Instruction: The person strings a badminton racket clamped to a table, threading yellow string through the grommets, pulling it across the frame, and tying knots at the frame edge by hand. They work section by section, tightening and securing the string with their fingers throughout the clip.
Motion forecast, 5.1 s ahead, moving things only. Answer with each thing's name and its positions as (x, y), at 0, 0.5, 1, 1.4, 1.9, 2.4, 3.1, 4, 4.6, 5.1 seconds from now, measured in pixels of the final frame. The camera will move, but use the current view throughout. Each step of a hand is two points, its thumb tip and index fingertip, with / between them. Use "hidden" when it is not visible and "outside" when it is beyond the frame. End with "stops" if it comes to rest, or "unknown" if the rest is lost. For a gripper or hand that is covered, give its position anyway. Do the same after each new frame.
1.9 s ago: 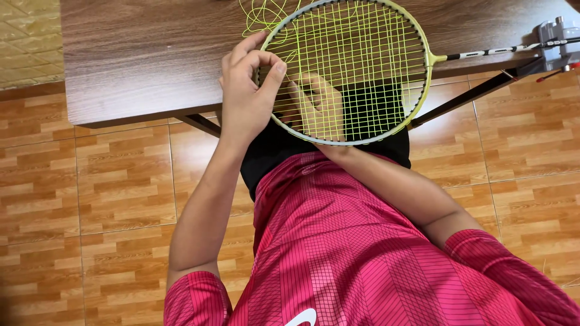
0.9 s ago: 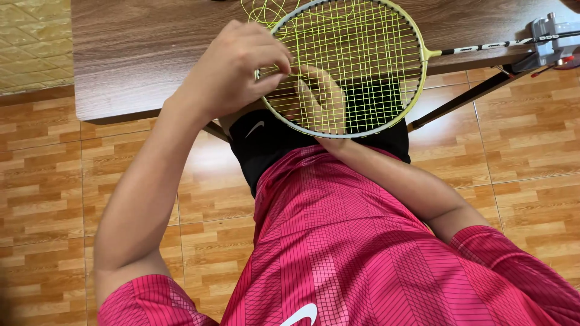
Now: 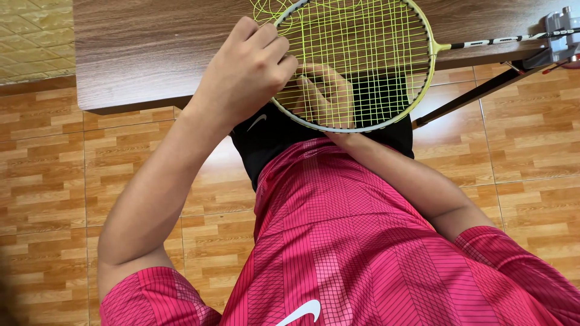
yellow racket string: (295, 65) (293, 60) (295, 64) (293, 70) (291, 71) (294, 75) (296, 79) (299, 88) stops
left hand: (280, 62)/(271, 70) (280, 70)/(275, 77) (279, 72)/(274, 77) (288, 87)/(288, 81) (283, 73)/(279, 72) (286, 84)/(278, 84) (288, 87)/(280, 82) (294, 95)/(293, 91) (282, 94)/(277, 93) (283, 96)/(285, 96)
right hand: (301, 81)/(297, 69) (297, 86)/(294, 79) (300, 85)/(294, 82) (301, 85)/(297, 78) (304, 86)/(299, 81) (298, 96)/(298, 83) (301, 92)/(299, 87) (305, 93)/(296, 89) (304, 95)/(299, 93) (300, 98)/(297, 91)

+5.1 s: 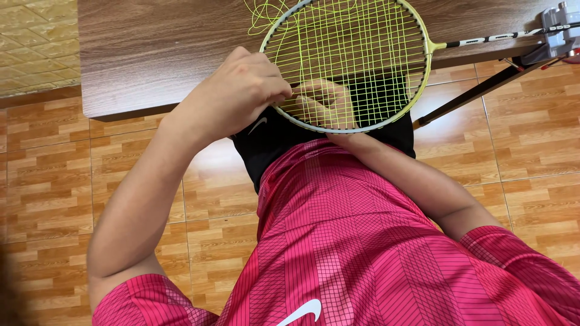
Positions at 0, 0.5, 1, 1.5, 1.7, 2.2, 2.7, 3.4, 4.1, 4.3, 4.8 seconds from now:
yellow racket string: (294, 91) (293, 90) (297, 93) (299, 99) (297, 98) (291, 109) (299, 113) (308, 120) (310, 121) (309, 121) (302, 124)
left hand: (281, 98)/(283, 97) (278, 97)/(279, 94) (279, 95)/(278, 96) (295, 107)/(296, 100) (291, 102)/(293, 95) (283, 116)/(284, 107) (286, 111)/(284, 112) (293, 113)/(293, 112) (293, 119)/(295, 119) (290, 116)/(289, 119) (303, 113)/(300, 107)
right hand: (299, 99)/(296, 92) (298, 100)/(295, 94) (300, 105)/(297, 101) (302, 103)/(297, 102) (305, 99)/(301, 98) (307, 103)/(304, 105) (313, 117)/(311, 117) (306, 125)/(301, 119) (305, 131)/(301, 127) stops

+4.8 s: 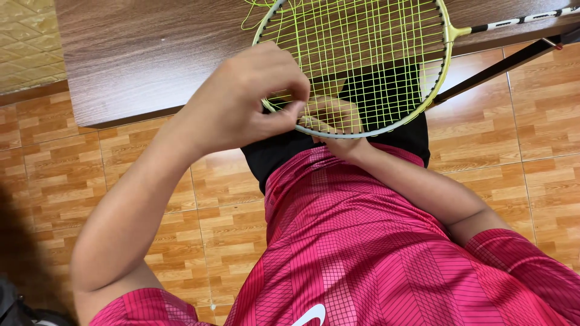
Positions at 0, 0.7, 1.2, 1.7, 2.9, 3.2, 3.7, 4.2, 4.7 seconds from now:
yellow racket string: (301, 116) (295, 111) (303, 112) (308, 112) (311, 112) (313, 114) (307, 124) (300, 127) (299, 126)
left hand: (299, 106)/(295, 100) (286, 114)/(282, 107) (284, 118)/(285, 111) (289, 119)/(289, 110) (294, 119)/(293, 110) (290, 116)/(302, 110) (290, 116)/(309, 116) (295, 120)/(299, 115) (297, 120)/(293, 115)
right hand: (305, 120)/(301, 113) (308, 112)/(304, 112) (310, 114)/(305, 111) (313, 112)/(308, 111) (313, 112)/(309, 112) (310, 114)/(307, 115) (299, 130)/(300, 130) (303, 132)/(298, 134) (305, 132)/(298, 133)

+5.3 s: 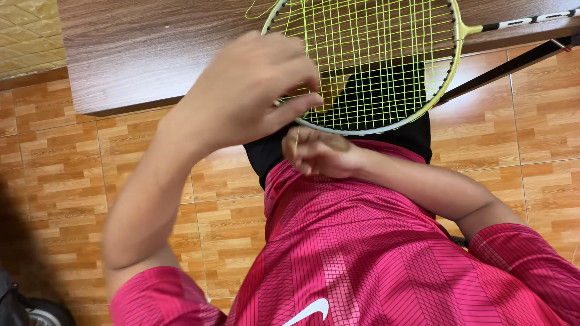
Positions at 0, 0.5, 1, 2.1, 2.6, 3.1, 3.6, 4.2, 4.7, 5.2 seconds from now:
yellow racket string: (297, 136) (297, 141) (281, 150) (282, 15) (322, 136) (241, 32) (241, 33) (251, 34) (306, 137) (301, 140)
left hand: (310, 104)/(298, 92) (297, 156)/(304, 152) (250, 172)/(255, 174) (256, 41)/outside unknown
right hand: (297, 151)/(296, 157) (288, 196)/(286, 190) (310, 142)/(299, 138) (374, 149)/(368, 141) (416, 182)/(410, 177) (504, 150)/(503, 150) (344, 161)/(344, 162) (318, 157)/(314, 154) (332, 199)/(330, 192) (295, 247)/(290, 238)

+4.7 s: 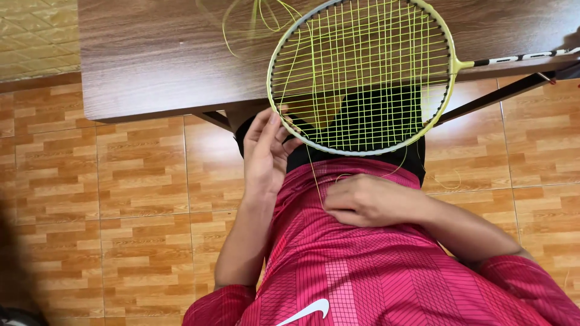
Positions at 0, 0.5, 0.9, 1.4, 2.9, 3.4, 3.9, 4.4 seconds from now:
yellow racket string: (308, 152) (302, 154) (284, 153) (290, 149) (255, 30) (273, 35) (309, 152) (317, 149)
left hand: (272, 118)/(281, 109) (278, 116)/(281, 103) (264, 119)/(259, 114) (286, 144)/(280, 126) (289, 101)/(272, 100) (279, 119)/(293, 123) (269, 100)/(277, 86) (268, 94)/(272, 75)
right hand: (331, 215)/(330, 208) (293, 262)/(289, 252) (303, 196)/(301, 191) (312, 184)/(311, 181) (423, 117)/(420, 110) (477, 144)/(480, 144) (460, 157)/(457, 147) (349, 159)/(346, 162)

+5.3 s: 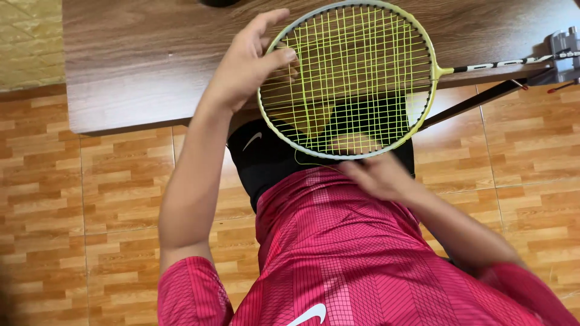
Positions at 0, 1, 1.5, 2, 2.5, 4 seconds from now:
yellow racket string: (304, 161) (308, 157) (303, 166) (300, 152) (302, 152) (282, 192)
left hand: (293, 55)/(285, 10) (301, 42)/(306, 1) (308, 28)/(312, 15) (308, 49)/(313, 2) (304, 48)/(312, 1) (224, 233)/(242, 248)
right hand: (348, 164)/(342, 146) (322, 186)/(329, 184) (313, 200)/(313, 192) (301, 203)/(316, 196) (302, 204)/(317, 196) (297, 251)/(252, 199)

